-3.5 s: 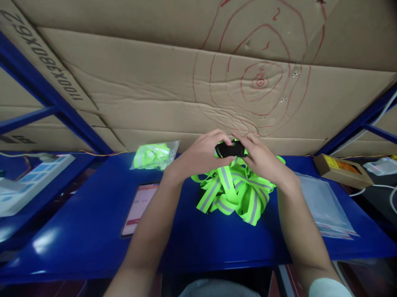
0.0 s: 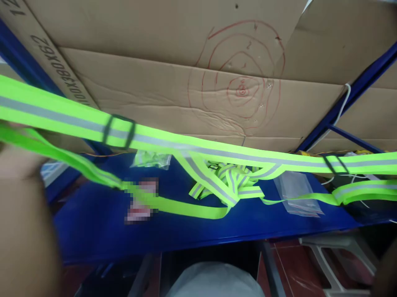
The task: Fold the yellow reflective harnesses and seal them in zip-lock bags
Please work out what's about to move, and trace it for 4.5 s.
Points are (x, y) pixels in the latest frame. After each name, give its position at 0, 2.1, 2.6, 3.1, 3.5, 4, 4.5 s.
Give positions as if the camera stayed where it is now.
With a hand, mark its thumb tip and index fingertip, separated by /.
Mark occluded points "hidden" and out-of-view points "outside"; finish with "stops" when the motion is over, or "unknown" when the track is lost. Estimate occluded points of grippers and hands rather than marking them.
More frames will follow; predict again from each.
yellow reflective harness with black buckle: hidden (213, 168) (209, 172) (213, 178) (215, 180) (224, 178) (224, 180)

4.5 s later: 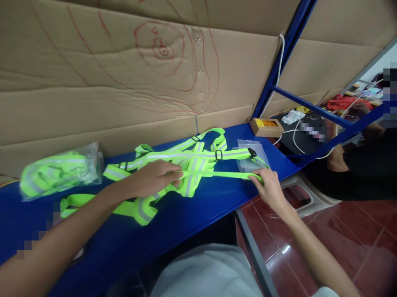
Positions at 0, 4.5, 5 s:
yellow reflective harness with black buckle: (174, 175) (198, 212) (178, 195)
left hand: (184, 173)/(177, 186) (134, 167)/(126, 165) (154, 177)/(149, 175)
right hand: (249, 178)/(250, 178) (234, 132)/(223, 139) (181, 162)/(180, 165)

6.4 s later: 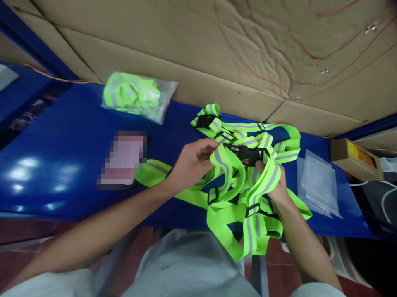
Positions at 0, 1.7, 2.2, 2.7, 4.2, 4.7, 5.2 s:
yellow reflective harness with black buckle: (239, 198) (287, 144) outside (280, 218) (225, 200) (216, 199) (213, 198)

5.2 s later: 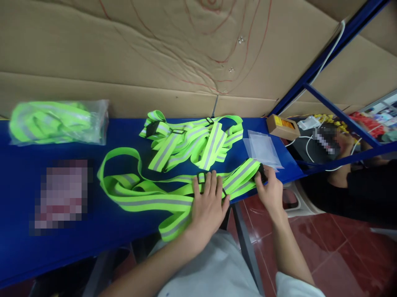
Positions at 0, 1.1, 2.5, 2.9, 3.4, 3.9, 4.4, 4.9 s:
yellow reflective harness with black buckle: (180, 194) (183, 194) (189, 196) (184, 196) (194, 191) (199, 189) (202, 185) (212, 182)
left hand: (230, 194)/(223, 176) (238, 193)/(242, 179) (236, 193)/(231, 178) (233, 193)/(231, 179) (235, 202)/(233, 180) (240, 198)/(236, 178) (223, 194)/(224, 181) (231, 195)/(234, 183)
right hand: (258, 174)/(260, 167) (250, 173)/(247, 164) (247, 168)/(248, 164) (239, 177)/(238, 166) (241, 170)/(250, 165) (239, 179)/(236, 167) (229, 184)/(236, 169) (235, 178)/(247, 167)

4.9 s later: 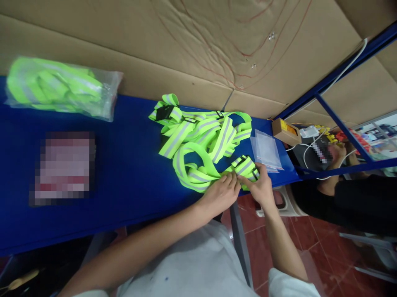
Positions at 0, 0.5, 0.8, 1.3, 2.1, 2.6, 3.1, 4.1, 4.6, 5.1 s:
yellow reflective harness with black buckle: (217, 175) (221, 174) (217, 175) (214, 178) (236, 176) (240, 182) (236, 183) (240, 186) stops
left hand: (235, 190)/(239, 178) (237, 190)/(235, 175) (234, 191)/(232, 178) (230, 198)/(227, 184) (202, 189)/(209, 178) (198, 198)/(197, 188) (216, 187)/(216, 181) (196, 183)/(204, 174) (200, 179)/(206, 172) (196, 170)/(195, 170)
right hand: (241, 174)/(252, 165) (244, 174)/(250, 162) (239, 188)/(237, 170) (233, 180)/(239, 164) (245, 176)/(251, 166) (258, 189)/(258, 169) (256, 189)/(257, 168) (264, 194)/(262, 173) (261, 190)/(261, 171) (262, 191)/(263, 172)

